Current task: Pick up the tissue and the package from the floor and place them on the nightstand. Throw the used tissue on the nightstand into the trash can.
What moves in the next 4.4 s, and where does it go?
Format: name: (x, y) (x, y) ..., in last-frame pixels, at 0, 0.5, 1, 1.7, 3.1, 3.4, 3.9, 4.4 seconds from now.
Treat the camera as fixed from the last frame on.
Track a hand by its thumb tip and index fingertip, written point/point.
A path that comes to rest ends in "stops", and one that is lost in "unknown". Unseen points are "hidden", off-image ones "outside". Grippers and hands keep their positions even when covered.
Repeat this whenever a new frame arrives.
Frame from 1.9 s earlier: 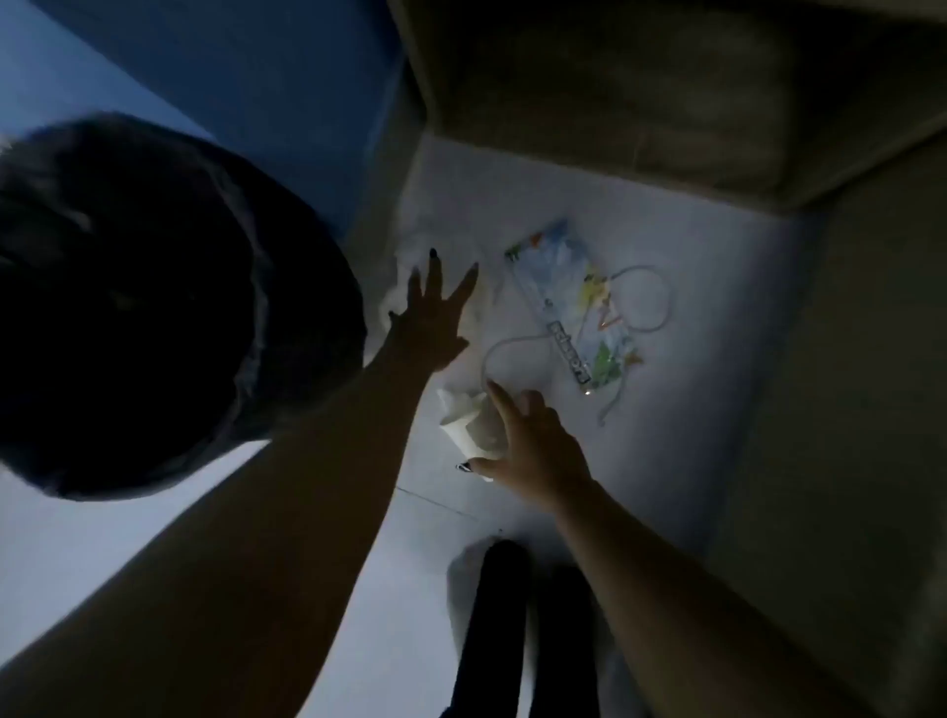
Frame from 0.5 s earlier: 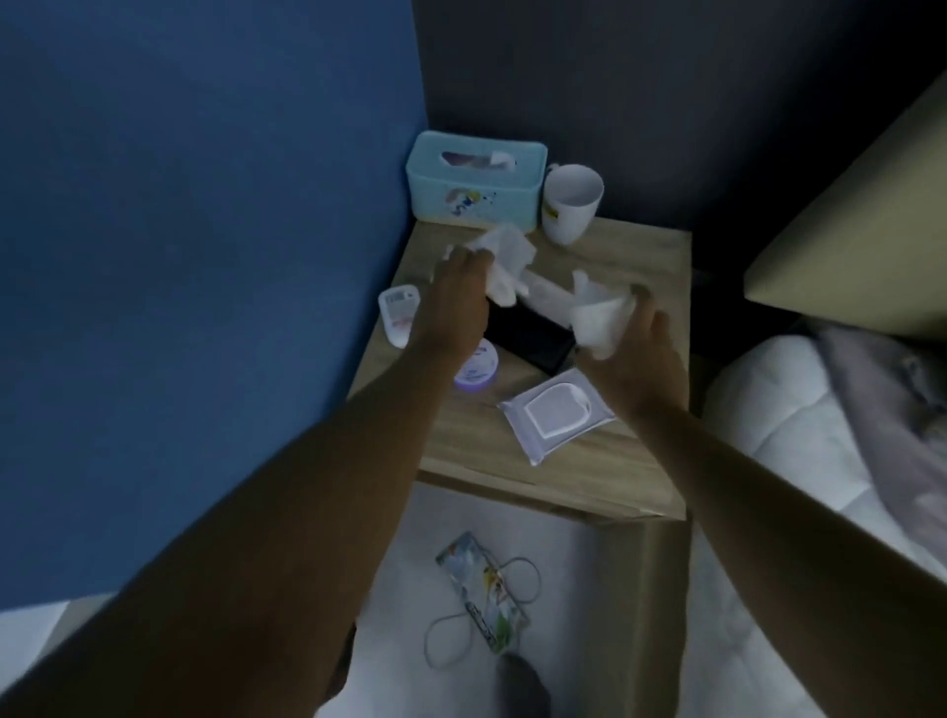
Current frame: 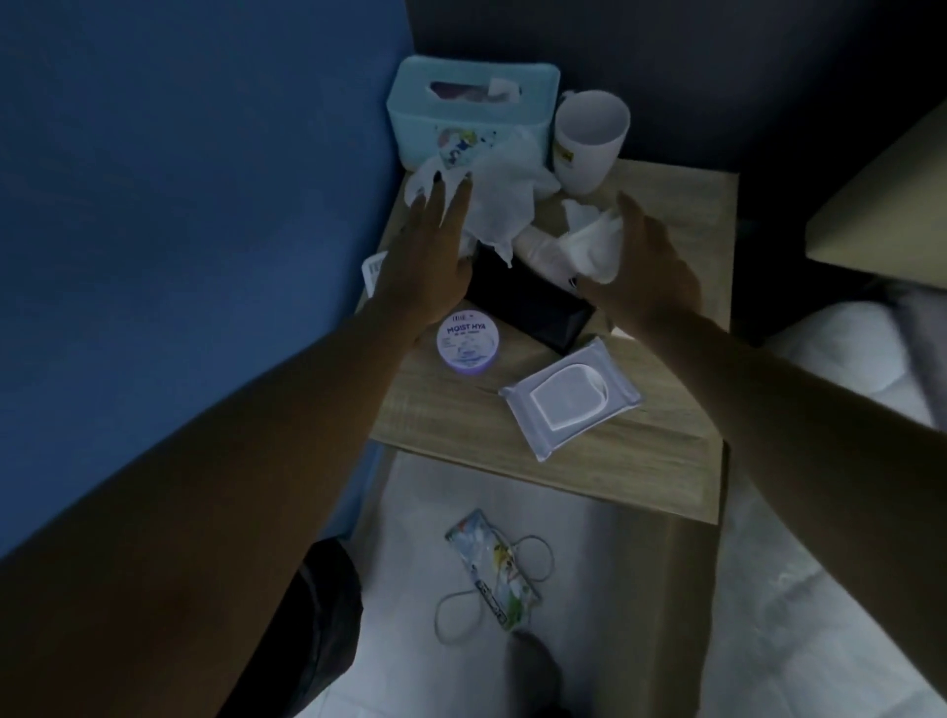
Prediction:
white paper cup: (596, 246) (585, 266) stops
colorful printed wrapper package: (493, 569) (493, 569) (493, 569) (494, 556) (751, 198) (688, 230) (655, 249) (655, 249)
white charging cable: (481, 592) (481, 592) (481, 592) (459, 566) (505, 256) (513, 296) (501, 318) (501, 318)
left hand: (467, 254)/(458, 182) (385, 368)/(369, 298) (450, 646)/(430, 578) (439, 611)/(439, 593) (366, 163)/(380, 188) (447, 265)/(435, 266) (474, 322)/(408, 276) (369, 220)/(347, 197)
right hand: (574, 278)/(624, 193) (567, 362)/(631, 277) (507, 639)/(538, 582) (496, 620)/(522, 561) (754, 315)/outside (683, 284)/(794, 188) (643, 306)/(700, 234) (611, 196)/(651, 138)

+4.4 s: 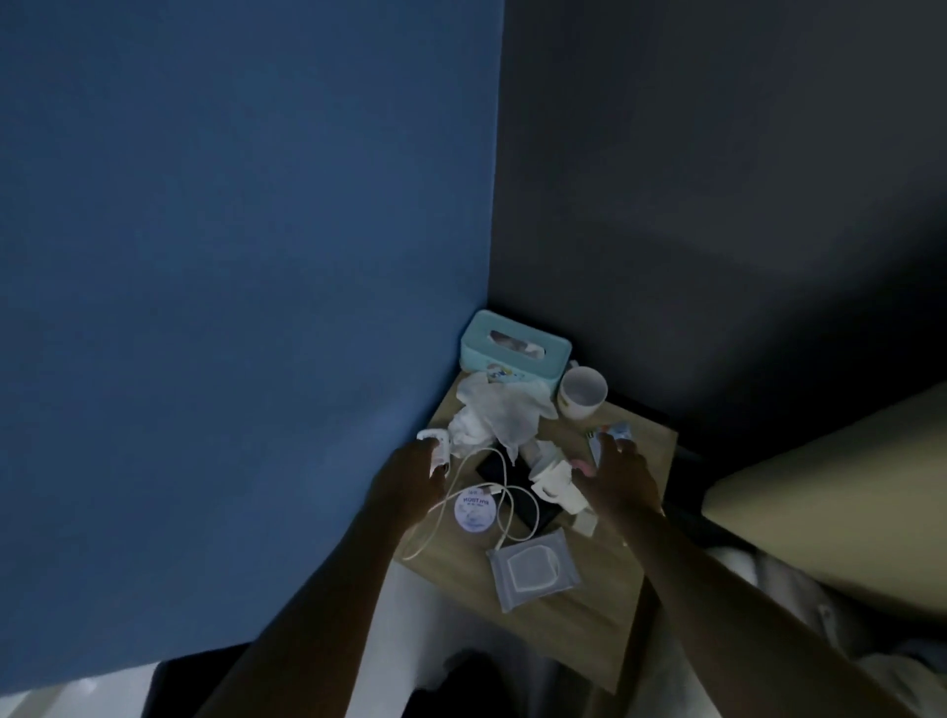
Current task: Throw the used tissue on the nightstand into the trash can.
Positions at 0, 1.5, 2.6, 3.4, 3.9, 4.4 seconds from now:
crumpled white tissue: (500, 410) (498, 413) (481, 373) (323, 599) outside (237, 684)
white paper cup: (556, 483) (561, 485) (541, 450) (412, 633) (261, 702) (263, 663)
left hand: (444, 463)/(433, 438) (536, 515)/(496, 474) (476, 410)/(478, 401) outside outside outside
right hand: (572, 468)/(602, 435) (569, 516)/(580, 454) (529, 453)/(539, 437) (386, 694)/(404, 661) outside (219, 681)/(230, 655)

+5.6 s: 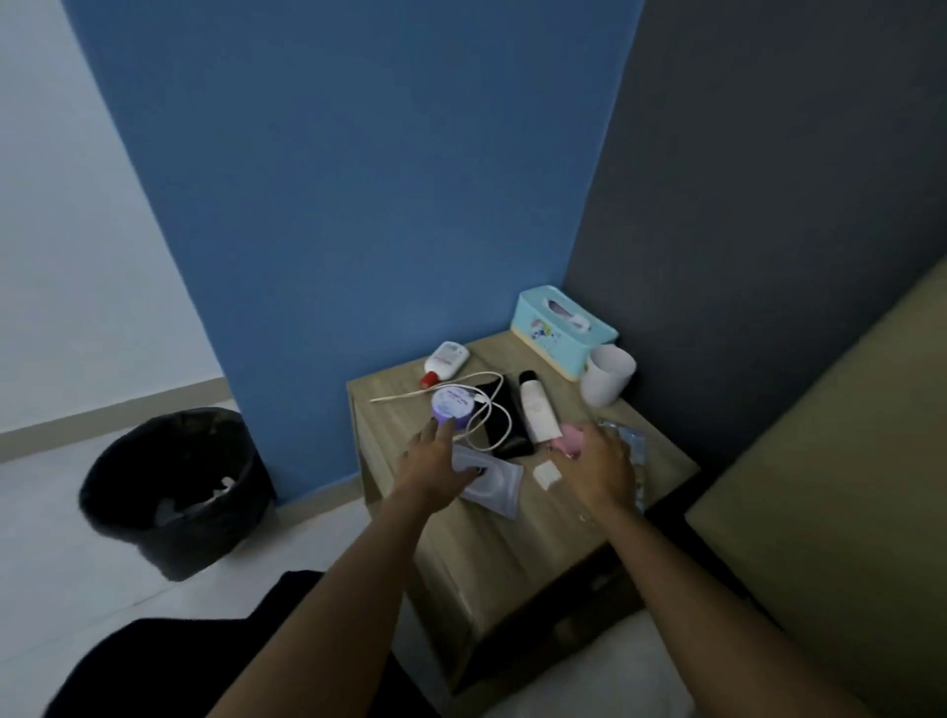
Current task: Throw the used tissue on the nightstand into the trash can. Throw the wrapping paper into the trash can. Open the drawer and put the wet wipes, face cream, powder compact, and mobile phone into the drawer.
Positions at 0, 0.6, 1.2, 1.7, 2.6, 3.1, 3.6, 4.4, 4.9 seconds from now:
colorful printed wrapper package: (627, 459) (622, 459) (597, 403) (376, 422) (168, 467) (180, 479) (191, 486) stops
left hand: (482, 470)/(450, 417) (505, 525)/(443, 446) (471, 469)/(428, 418) (173, 488)/(179, 495) (98, 479)/(69, 472) (108, 493)/(80, 480) (79, 504)/(48, 486) (324, 508)/(307, 475) (375, 484)/(369, 461)
right hand: (553, 449)/(571, 439) (575, 487)/(627, 468) (557, 442)/(612, 404) (348, 488)/(390, 421) (156, 492)/(183, 457) (172, 513)/(195, 479) (190, 511)/(209, 479) (486, 531)/(492, 502) (511, 511)/(528, 487)

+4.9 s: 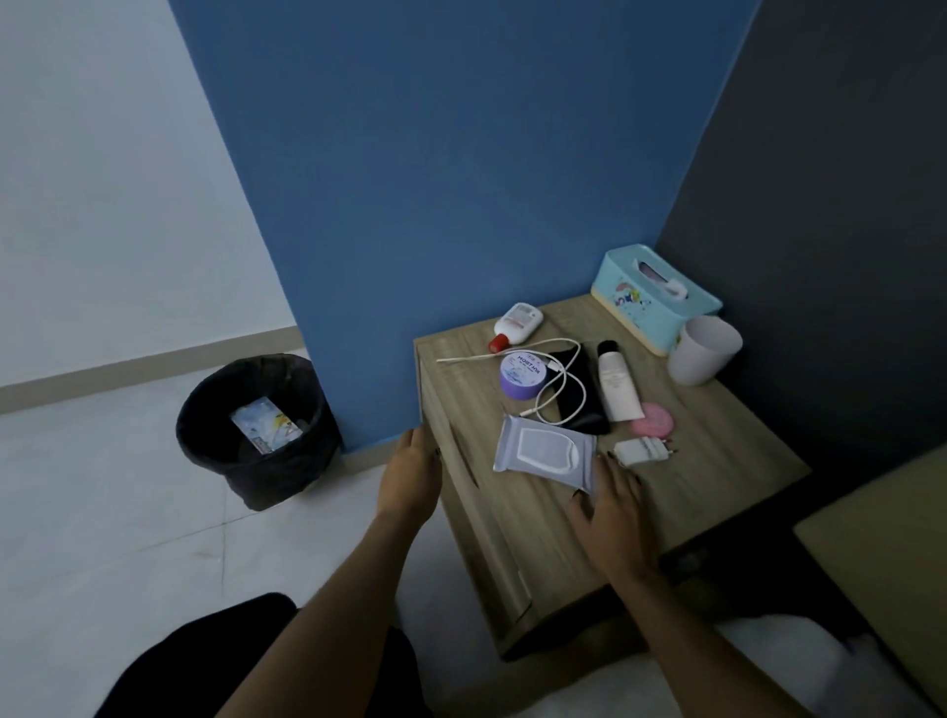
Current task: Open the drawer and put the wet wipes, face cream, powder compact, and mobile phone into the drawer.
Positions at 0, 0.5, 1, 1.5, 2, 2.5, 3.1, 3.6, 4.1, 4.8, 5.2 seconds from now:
wooden nightstand drawer: (471, 496) (467, 494) (466, 489) (436, 503) (423, 510) (415, 506) stops
lavender wet wipes pack: (545, 452) (545, 452) (545, 452) (545, 452) (545, 452) (550, 451) (548, 458) (396, 429) (379, 437) (373, 455) (373, 455)
left hand: (435, 449)/(430, 425) (466, 448)/(454, 426) (446, 441)/(443, 439) (375, 480)/(363, 464) (345, 491)/(327, 472) (337, 426)/(311, 410) (336, 419)/(307, 400) (336, 423)/(310, 403) (333, 423)/(310, 404) (327, 423)/(303, 404) (336, 418)/(309, 400)
right hand: (577, 495)/(598, 470) (576, 496)/(598, 469) (582, 498)/(600, 475) (576, 497)/(601, 475) (572, 499)/(596, 470) (537, 469)/(548, 426) (539, 489)/(546, 443) (375, 453)/(392, 402) (363, 456)/(378, 430) (364, 419)/(383, 397) (492, 372)/(515, 347)

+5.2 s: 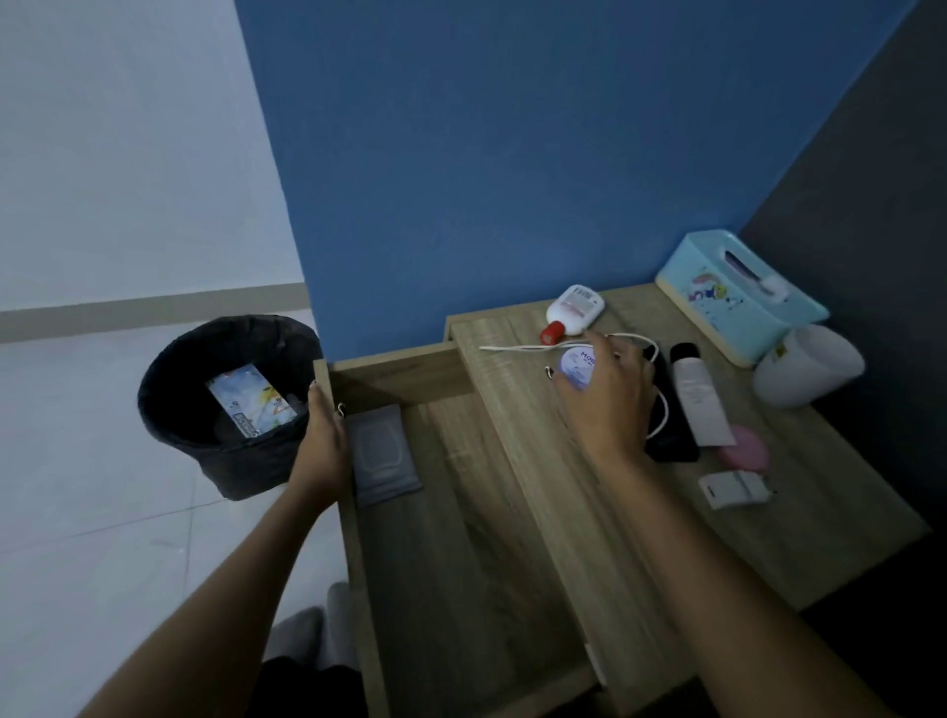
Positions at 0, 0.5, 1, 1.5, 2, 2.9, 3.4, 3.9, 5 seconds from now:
purple face cream jar: (582, 367) (575, 363) (428, 379) (427, 412) (419, 417) (437, 419) stops
round pink powder compact: (743, 449) (743, 449) (743, 449) (743, 449) (743, 449) (744, 446) (745, 445) (748, 435) (444, 461)
left hand: (346, 409)/(311, 381) (342, 408)/(309, 381) (343, 406)/(312, 379) (343, 413)/(330, 367) (345, 412)/(326, 374) (597, 482)/(556, 423) (607, 484)/(559, 423) (527, 458)/(520, 404) (350, 460)/(338, 406)
right hand: (556, 370)/(586, 340) (554, 372)/(585, 338) (408, 401)/(430, 348) (413, 432)/(424, 397) (397, 428)/(411, 393) (709, 422)/(719, 400) (722, 456)/(747, 427) (724, 443)/(775, 414) (438, 478)/(449, 446)

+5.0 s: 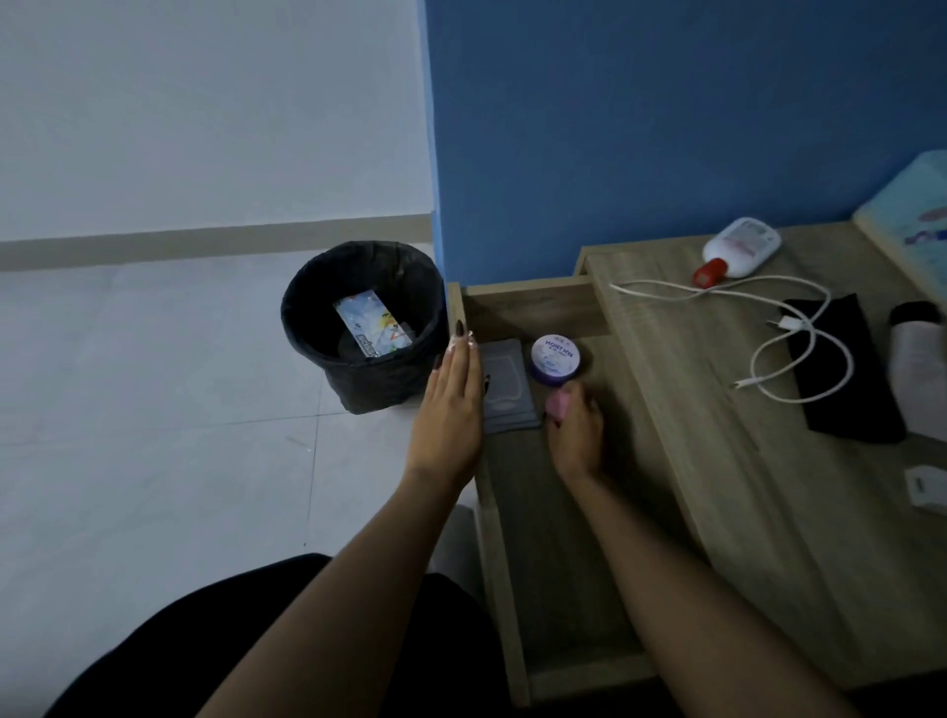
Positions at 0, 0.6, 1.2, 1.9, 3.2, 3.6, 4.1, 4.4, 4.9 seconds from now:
wooden nightstand drawer: (574, 481) (574, 481) (574, 481) (574, 481) (574, 481) (574, 481) (580, 480) (578, 479) (617, 467)
black mobile phone: (842, 369) (842, 369) (831, 364) (944, 386) (512, 492) (511, 496) (523, 493) stops
left hand: (474, 387)/(468, 331) (487, 391)/(462, 339) (727, 480)/(698, 405) (701, 455)/(681, 390) (480, 410)/(466, 351) (481, 412)/(466, 353) (488, 407)/(467, 349) (512, 390)/(476, 350) (592, 379)/(579, 366)
right hand: (552, 420)/(566, 389) (543, 442)/(559, 394) (788, 422)/(872, 373) (918, 449)/outside (516, 497)/(529, 468) (526, 528)/(531, 468) (723, 451)/(717, 418) (718, 449)/(709, 414) (716, 448)/(708, 410)

